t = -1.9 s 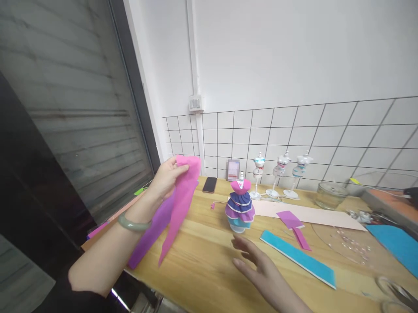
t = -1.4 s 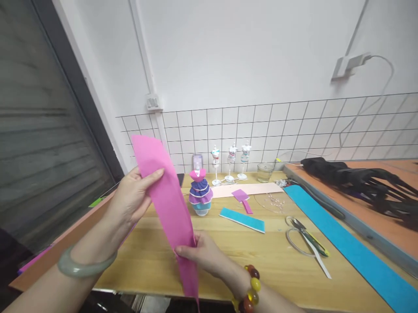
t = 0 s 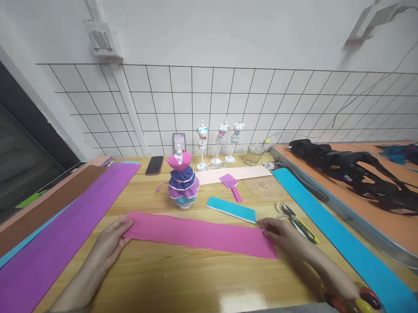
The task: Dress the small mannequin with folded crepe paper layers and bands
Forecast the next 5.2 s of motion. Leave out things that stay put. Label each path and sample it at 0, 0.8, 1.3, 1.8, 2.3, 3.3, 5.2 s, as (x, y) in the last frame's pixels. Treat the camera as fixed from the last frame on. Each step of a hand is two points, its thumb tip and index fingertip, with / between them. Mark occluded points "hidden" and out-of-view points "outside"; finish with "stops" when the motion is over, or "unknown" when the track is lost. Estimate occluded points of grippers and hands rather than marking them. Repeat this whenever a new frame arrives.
left hand: (135, 221)/(133, 217) (189, 259)/(191, 228) (189, 255)/(189, 228) (190, 255)/(189, 228) unknown
right hand: (263, 232)/(256, 227) (230, 266)/(227, 233) (248, 256)/(250, 229) (235, 262)/(238, 231) (253, 256)/(257, 230) (254, 256)/(259, 230) (315, 231)/(305, 233)

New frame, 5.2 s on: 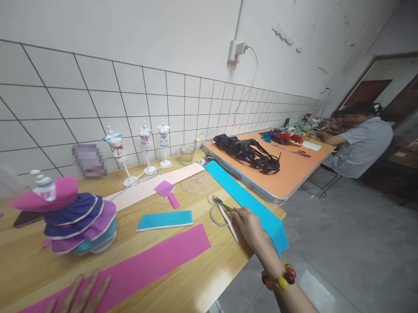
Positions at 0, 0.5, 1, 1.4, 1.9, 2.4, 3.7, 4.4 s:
thin roll of white tape: (221, 215) (221, 215) (221, 214) (213, 219) (204, 240) (194, 232) (161, 284) (166, 283)
black and yellow thread snips: (226, 207) (237, 203) (237, 204) (237, 204) (237, 204) (230, 223) (234, 214) (234, 214)
right hand: (233, 210)/(230, 214) (245, 209)/(242, 209) (225, 224)/(226, 221) (214, 225)/(214, 233) (203, 246)/(201, 250) (236, 222)/(228, 222) (205, 256)/(196, 244) (211, 293)/(210, 299)

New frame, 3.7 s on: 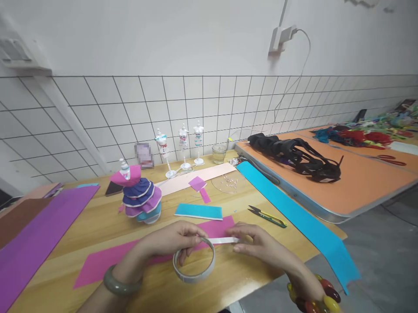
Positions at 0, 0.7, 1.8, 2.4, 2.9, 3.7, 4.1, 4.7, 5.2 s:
thin roll of white tape: (194, 259) (198, 260) (225, 223) (230, 207) (231, 207) (231, 207) (231, 207) (230, 208) (237, 206)
black and yellow thread snips: (268, 217) (268, 217) (268, 217) (260, 210) (269, 220) stops
left hand: (206, 241)/(210, 247) (211, 240)/(214, 245) (221, 210)/(226, 209) (224, 196)/(227, 192) (186, 235)/(191, 238) (170, 244)/(165, 242) (180, 249)/(181, 245) (183, 257)/(185, 258) (181, 254)/(184, 257)
right hand: (233, 248)/(225, 236) (238, 281)/(236, 287) (260, 238)/(255, 241) (257, 212)/(252, 214) (254, 233)/(246, 230) (238, 236)/(232, 239) (240, 218)/(236, 219) (241, 202)/(238, 203) (242, 198)/(241, 201)

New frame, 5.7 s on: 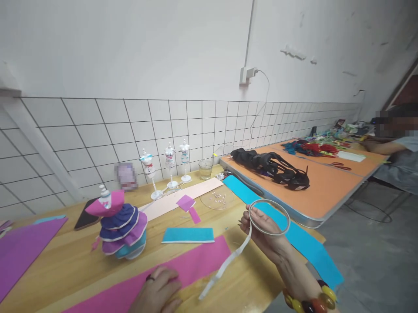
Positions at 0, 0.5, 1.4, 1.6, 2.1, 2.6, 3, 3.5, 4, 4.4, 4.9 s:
thin roll of white tape: (269, 217) (242, 252) (235, 305) (230, 305) (224, 299) (243, 271) (275, 218) (268, 205) (253, 216) (251, 213) (251, 213)
left hand: (178, 296)/(182, 289) (202, 268)/(213, 291) (191, 297)/outside (184, 310)/outside outside (200, 306)/outside (194, 292)/(194, 287) (177, 309)/(184, 305) outside/(185, 291) (182, 311)/(185, 290) outside/(180, 282)
right hand: (249, 212)/(246, 209) (221, 245)/(217, 236) (232, 276)/(220, 276) (226, 294)/(216, 286) (224, 296)/(219, 289) (247, 252)/(246, 248) (289, 216)/(290, 210) (259, 217)/(255, 209) (249, 225)/(242, 225) (242, 238)/(232, 231) (224, 267)/(217, 259)

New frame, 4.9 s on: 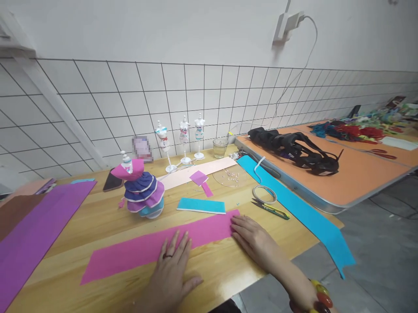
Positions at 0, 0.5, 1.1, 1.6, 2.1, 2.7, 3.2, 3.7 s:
left hand: (198, 276)/(193, 241) (176, 289)/(168, 247) (152, 290)/(148, 249) (112, 273)/(107, 253) (126, 247)/(130, 248) (128, 246)/(130, 242) (108, 235)/(116, 225) (146, 289)/(143, 249)
right hand: (234, 235)/(227, 228) (231, 249)/(224, 228) (221, 252)/(214, 229) stops

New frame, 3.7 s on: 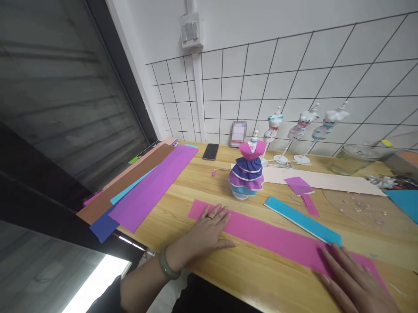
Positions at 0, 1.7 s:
short folded blue crepe paper strip: (302, 220) (319, 217)
left hand: (235, 247)/(232, 216) (228, 237)/(230, 214)

